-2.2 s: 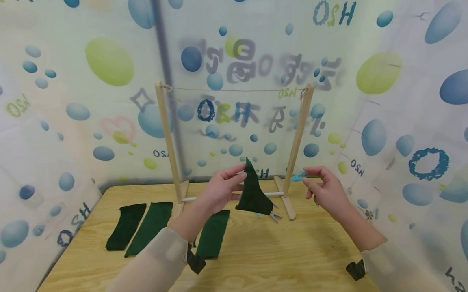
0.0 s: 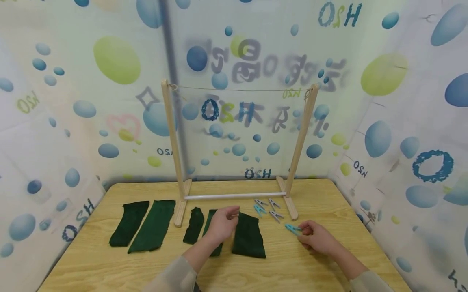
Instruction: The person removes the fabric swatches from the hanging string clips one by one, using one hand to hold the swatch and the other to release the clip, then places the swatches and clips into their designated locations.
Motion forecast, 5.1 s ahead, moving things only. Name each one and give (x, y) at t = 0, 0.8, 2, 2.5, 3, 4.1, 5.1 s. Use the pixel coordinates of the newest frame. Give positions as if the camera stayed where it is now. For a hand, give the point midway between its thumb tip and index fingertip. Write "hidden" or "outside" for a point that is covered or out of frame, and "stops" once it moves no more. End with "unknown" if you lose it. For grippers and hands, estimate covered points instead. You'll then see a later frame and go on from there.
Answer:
dark green fabric swatch: (249, 236) (252, 232) (253, 235) (253, 239) (253, 238) (253, 238) (250, 248)
left hand: (236, 213) (247, 242) (241, 251) (242, 249) (241, 255) (242, 249) (243, 254)

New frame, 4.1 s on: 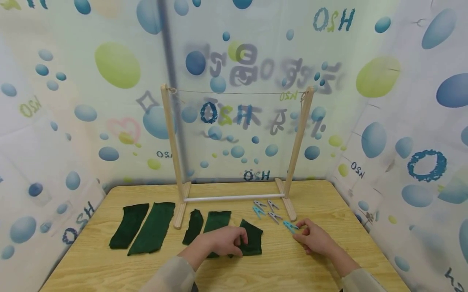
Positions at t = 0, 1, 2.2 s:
dark green fabric swatch: (252, 238) (249, 249) (247, 240)
left hand: (241, 250) (242, 255) (235, 236)

